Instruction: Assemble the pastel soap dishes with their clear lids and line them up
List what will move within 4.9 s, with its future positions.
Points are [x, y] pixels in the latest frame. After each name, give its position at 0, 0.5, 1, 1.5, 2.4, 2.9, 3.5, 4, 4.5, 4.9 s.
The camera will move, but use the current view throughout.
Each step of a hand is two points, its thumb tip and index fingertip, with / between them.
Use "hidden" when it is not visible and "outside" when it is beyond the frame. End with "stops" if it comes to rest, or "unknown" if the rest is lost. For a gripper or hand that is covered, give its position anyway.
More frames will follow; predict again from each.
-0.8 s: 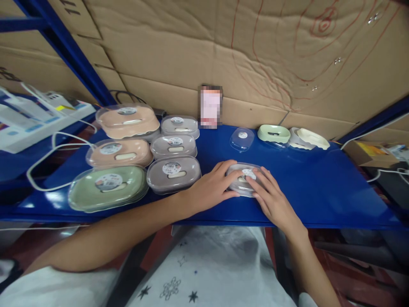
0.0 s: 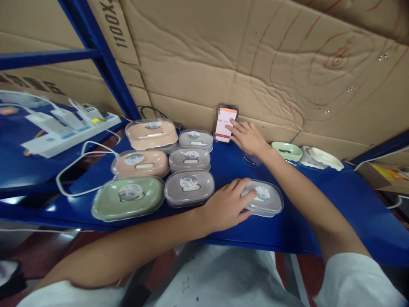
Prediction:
light gray soap dish shell: [262, 200] [261, 200] [255, 193] [229, 165] [159, 162] stops
clear lid with sticker: [262, 194] [262, 195] [256, 188] [231, 159] [159, 155] stops
small green soap dish shell: [286, 152] [286, 152] [286, 152] [286, 152] [286, 152] [286, 152] [288, 154] [262, 191] [258, 193] [261, 198]
small clear lid with sticker: [252, 159] [252, 159] [263, 161] [253, 168] stops
small cream drain tray: [325, 158] [325, 158] [325, 158] [325, 158] [325, 158] [270, 206] [257, 197] [256, 205] hidden hidden
left hand: [251, 212]/[256, 192] [251, 218]/[254, 193] [244, 205]/[249, 187] [222, 180]/[224, 158] [245, 220]/[260, 209] [260, 217]/[260, 212] [254, 211]/[254, 206] [250, 203]/[267, 188] [251, 205]/[254, 200] [253, 209]/[254, 205]
right hand: [231, 138]/[226, 127] [252, 158]/[244, 148] [266, 171]/[260, 159] [276, 164]/[274, 151] [280, 170]/[269, 160] [285, 163]/[280, 158] [287, 162]/[286, 156] [261, 207]/[264, 204] [261, 217]/[251, 199] [264, 176]/[258, 165]

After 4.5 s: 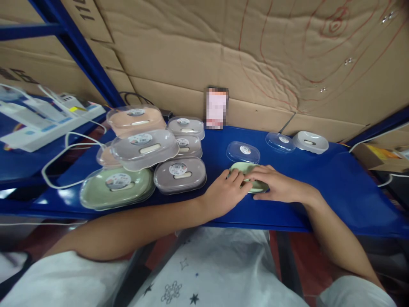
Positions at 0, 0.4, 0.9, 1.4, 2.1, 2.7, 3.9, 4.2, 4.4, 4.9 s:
small green soap dish shell: [249, 177] [252, 182] [248, 171] [249, 172] [244, 167] [247, 137] stops
small clear lid with sticker: [243, 153] [247, 152] [259, 150] [259, 153] [244, 162] [248, 132] stops
small gray soap dish shell: [311, 142] [311, 142] [311, 142] [311, 142] [311, 142] [311, 142] [311, 142] [311, 142] [245, 161] [284, 143]
small clear lid with sticker: [281, 142] [281, 142] [281, 142] [281, 142] [281, 142] [278, 142] [266, 206] [265, 213] stops
small cream drain tray: hidden hidden hidden hidden hidden hidden [298, 145] [294, 162] [288, 180] [288, 180]
left hand: [243, 189]/[246, 184] [245, 192]/[246, 189] [235, 179]/[240, 175] [235, 178]/[248, 169] [232, 176]/[245, 166] [237, 186]/[252, 170] [253, 213]/[254, 199] [254, 227]/[260, 203] stops
right hand: [253, 200]/[242, 184] [256, 161]/[250, 151] [266, 159]/[262, 149] [266, 161]/[261, 151] [246, 185]/[245, 156] [275, 151]/[277, 139] [291, 149]/[291, 140] [286, 152]/[284, 151] [258, 170]/[252, 159] [285, 155]/[286, 149]

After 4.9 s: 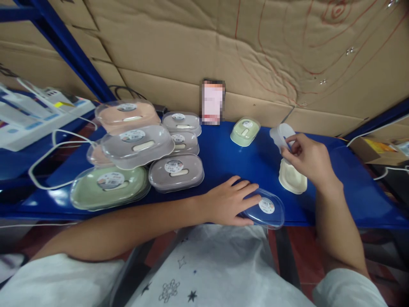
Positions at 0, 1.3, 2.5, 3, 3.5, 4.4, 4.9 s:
small gray soap dish shell: [283, 138] [270, 175] [258, 150] [244, 161] [243, 157] [239, 156] [266, 149]
small clear lid with sticker: [263, 208] [236, 164] [235, 167] [247, 162] [243, 153] [239, 151] [268, 145]
left hand: [253, 223]/[258, 200] [246, 204]/[253, 200] [236, 181]/[245, 169] [244, 178]/[257, 169] [229, 171]/[246, 159] [232, 168]/[243, 158] [236, 182]/[250, 168]
right hand: [284, 150]/[284, 144] [269, 164]/[267, 158] [262, 163]/[252, 153] [267, 157]/[257, 142] [255, 167]/[249, 146] [255, 164]/[245, 148] [278, 157]/[275, 144]

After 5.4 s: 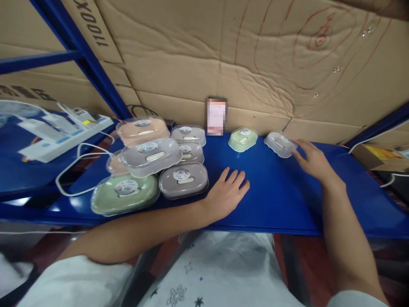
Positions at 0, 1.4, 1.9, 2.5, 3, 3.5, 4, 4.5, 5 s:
light gray soap dish shell: [151, 159] [250, 168] [250, 178] [256, 153] stops
clear lid with sticker: [149, 151] [249, 163] [257, 154] hidden hidden hidden hidden hidden hidden
cream drain tray: hidden hidden [256, 193] [245, 179] [244, 176] [244, 176] [244, 176] [241, 176] [240, 176]
small gray soap dish shell: [281, 145] [279, 144] [279, 144] [279, 144] [279, 144] [281, 146] [280, 148] [302, 164] [302, 164]
small clear lid with sticker: [282, 142] [280, 141] [280, 141] [280, 141] [280, 141] [283, 143] [288, 145] [310, 151] [310, 151]
left hand: [239, 192]/[247, 183] [248, 194]/[254, 187] [247, 192]/[249, 186] [247, 200]/[251, 194] [242, 188]/[249, 185] [243, 193]/[246, 189] stops
right hand: [292, 150]/[290, 142] [255, 177]/[250, 161] [256, 181]/[249, 172] [267, 164]/[261, 158] [269, 164]/[260, 157] [288, 148]/[289, 140] [278, 154]/[279, 151] [250, 142]/[249, 131] [248, 128]/[240, 125]

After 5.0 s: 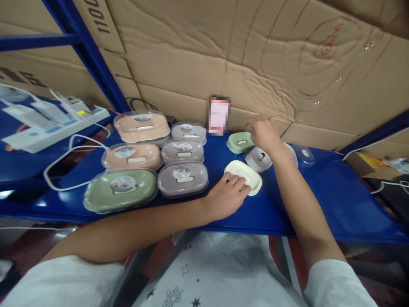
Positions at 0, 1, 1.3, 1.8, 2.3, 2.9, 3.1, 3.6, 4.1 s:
cream drain tray: [243, 177] [245, 177] [246, 169] [268, 142] [286, 146] [286, 146] [286, 146] [286, 146] hidden
small green soap dish shell: [240, 142] [273, 134] [300, 136] stops
large gray soap dish shell: [183, 180] [183, 180] [183, 180] [183, 180] [219, 195] [225, 195] [235, 181] [264, 141] [264, 141]
large clear lid with sticker: [181, 174] [181, 174] [181, 174] [181, 174] [217, 184] [247, 144] [242, 143] [240, 140] [240, 140]
large cream drain tray: hidden hidden hidden hidden hidden [215, 211] [215, 211] [232, 170] [273, 136]
gray soap dish shell: [183, 153] [183, 153] [183, 153] [183, 153] [183, 153] [183, 153] [183, 153] [183, 153] [200, 162]
clear lid with sticker: [184, 148] [184, 148] [184, 148] [184, 148] [184, 148] [184, 148] [184, 148] [184, 148] [201, 157]
left hand: [243, 195]/[246, 189] [236, 188]/[244, 188] [239, 182]/[247, 180] [241, 191]/[249, 175] [215, 185]/[214, 173] [254, 148]/[257, 142] [253, 144]/[259, 138] [231, 187]/[228, 185] [202, 169]/[205, 157]
right hand: [251, 129]/[243, 126] [279, 119]/[277, 116] [259, 175]/[250, 164] [274, 156]/[269, 150] [231, 201]/[225, 175] [226, 211]/[218, 197] [236, 195]/[232, 182] [243, 187]/[238, 172] [268, 154]/[270, 139]

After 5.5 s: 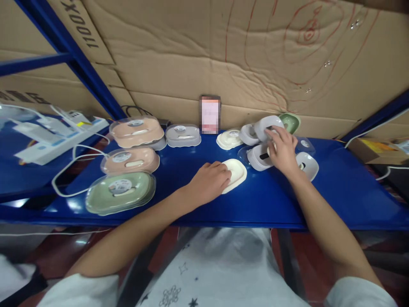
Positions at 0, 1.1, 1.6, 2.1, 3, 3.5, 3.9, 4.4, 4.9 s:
cream drain tray: [231, 175] [291, 138] [289, 154] [286, 153] stops
large green soap dish shell: [121, 193] [121, 193] [123, 191] [127, 192] [205, 183] [212, 178] [216, 168] [296, 134] [291, 157]
large clear lid with sticker: [120, 186] [120, 186] [122, 185] [207, 179] [219, 157] stops
large cream drain tray: hidden hidden hidden hidden hidden hidden [211, 192] [236, 151] [240, 158]
left hand: [229, 179]/[228, 180] [276, 147]/[284, 139] [148, 200]/[148, 179] [205, 197]/[214, 185] [201, 197]/[208, 191] [202, 200]/[207, 197] [204, 203]/[210, 197] [229, 160]/[230, 160] [229, 166]/[233, 163]
right hand: [269, 141]/[265, 131] [303, 150]/[310, 147] [292, 141]/[292, 138] [258, 152]/[254, 145] [216, 205]/[207, 188] [224, 189]/[220, 184] [226, 195]/[224, 183] [300, 136]/[304, 137] [287, 143]/[291, 144]

